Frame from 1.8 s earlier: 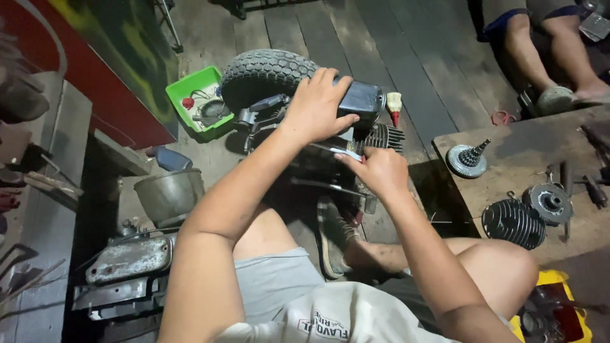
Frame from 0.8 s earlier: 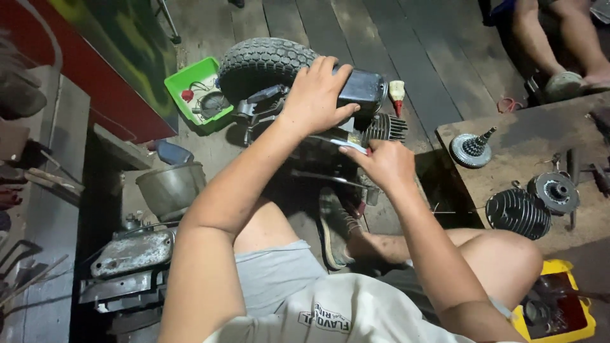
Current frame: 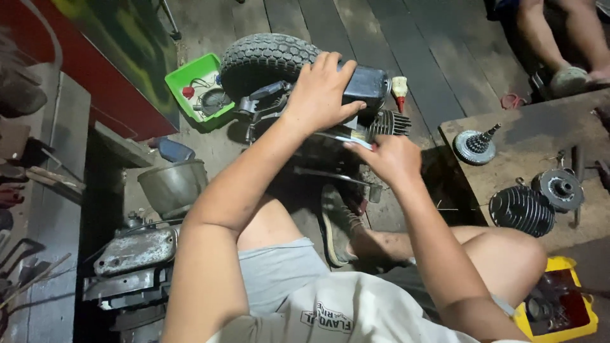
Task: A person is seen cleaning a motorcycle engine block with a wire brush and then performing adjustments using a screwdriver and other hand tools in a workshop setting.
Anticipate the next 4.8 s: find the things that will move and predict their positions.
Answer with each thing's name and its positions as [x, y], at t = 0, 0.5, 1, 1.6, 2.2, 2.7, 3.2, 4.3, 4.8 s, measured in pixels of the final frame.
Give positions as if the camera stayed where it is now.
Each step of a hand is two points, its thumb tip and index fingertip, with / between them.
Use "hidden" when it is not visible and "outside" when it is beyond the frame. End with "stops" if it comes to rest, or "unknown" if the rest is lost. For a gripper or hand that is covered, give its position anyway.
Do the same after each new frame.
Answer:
wire brush with red handle: [361, 142] [360, 141] [358, 140] [362, 142] [379, 148] [377, 148] [373, 146] [351, 144] [352, 143]
right hand: [347, 145]/[382, 162] [344, 143]/[378, 159] [341, 141]/[375, 156] [346, 144]/[382, 161] [363, 153]/[392, 168] [361, 154]/[389, 167] [359, 151]/[387, 164] [339, 147]/[366, 161] [337, 145]/[372, 162]

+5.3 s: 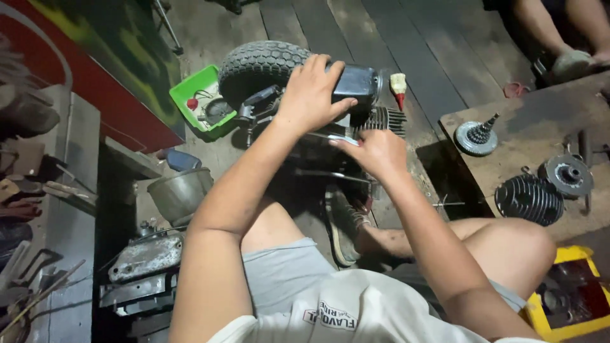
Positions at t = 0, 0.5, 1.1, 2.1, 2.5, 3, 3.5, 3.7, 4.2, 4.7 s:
wire brush with red handle: [349, 140] [352, 141] [368, 145] [372, 146] [371, 148] [371, 144] [370, 146] [348, 141] [344, 141] [343, 142]
right hand: [334, 142]/[368, 157] [335, 144]/[369, 156] [350, 146]/[385, 163] [358, 152]/[386, 166] [353, 152]/[380, 165] [354, 152]/[382, 164] [353, 148]/[385, 166] [332, 143]/[368, 159] stops

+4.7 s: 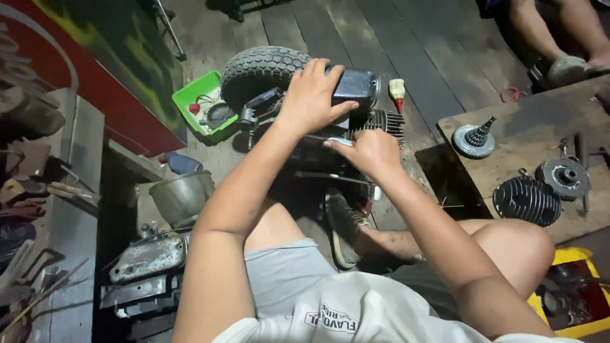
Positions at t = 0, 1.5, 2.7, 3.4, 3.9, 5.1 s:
wire brush with red handle: [342, 142] [343, 144] [349, 149] [347, 142] [348, 145] [351, 152]
left hand: [357, 105]/[340, 70] [357, 106]/[340, 71] [361, 88]/[333, 71] stops
right hand: [328, 144]/[362, 159] [329, 145]/[365, 156] [335, 152]/[371, 162] [334, 144]/[370, 147] [338, 150]/[368, 155] [339, 156]/[374, 164]

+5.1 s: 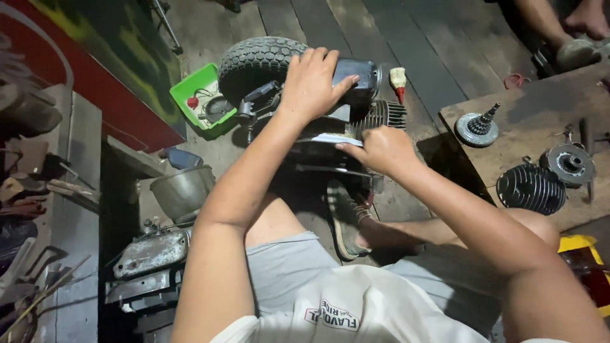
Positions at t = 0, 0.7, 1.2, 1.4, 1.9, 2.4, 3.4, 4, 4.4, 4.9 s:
wire brush with red handle: [351, 141] [355, 131] [355, 130] [339, 139] [343, 137] [344, 138] [336, 132] [340, 132] [350, 137] [348, 131]
right hand: [338, 145]/[374, 154] [338, 137]/[375, 142] [337, 136]/[376, 144] [325, 143]/[361, 148] [328, 141]/[364, 153] [331, 139]/[366, 150] [320, 134]/[358, 138] [326, 134]/[363, 143] [335, 137]/[370, 153] [334, 134]/[373, 143]

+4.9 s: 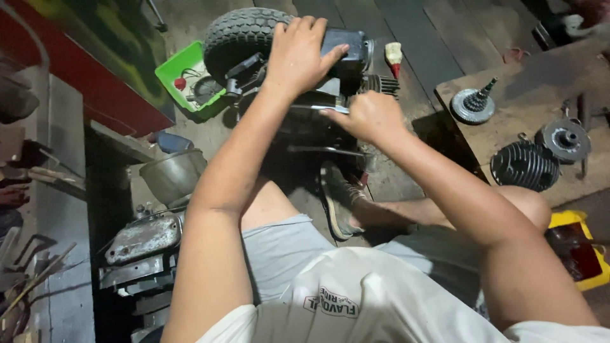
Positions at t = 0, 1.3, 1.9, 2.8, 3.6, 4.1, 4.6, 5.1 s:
wire brush with red handle: [338, 110] [342, 118] [349, 108] [337, 109] [349, 101] [331, 103] [336, 104] [342, 103]
scooter engine block with wheel: [306, 85] [306, 85] [306, 85] [305, 89] [291, 90] [292, 87] stops
left hand: [347, 46]/[323, 27] [347, 48]/[323, 29] [346, 47]/[323, 28] [352, 60]/[339, 35] [308, 79]/[339, 58] [310, 96]/[337, 59] [328, 108]/[339, 57] [318, 112]/[338, 56]
right hand: [323, 112]/[365, 122] [326, 122]/[363, 131] [331, 112]/[371, 124] [320, 109]/[358, 122] [357, 100]/[371, 98] [337, 103]/[344, 100] [334, 109]/[351, 113] [331, 105]/[362, 112]

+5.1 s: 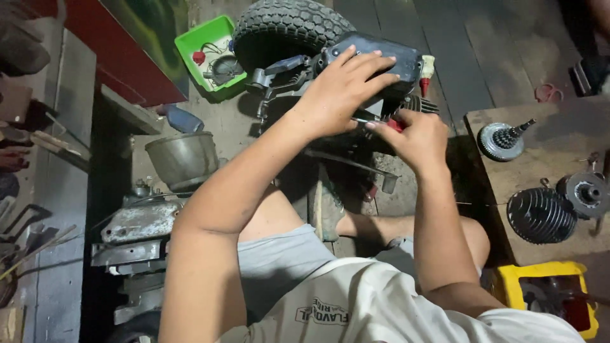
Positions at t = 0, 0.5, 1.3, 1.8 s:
right hand: [372, 123]/[402, 136] [364, 124]/[394, 133] [377, 128]/[405, 146] [379, 129]/[408, 148]

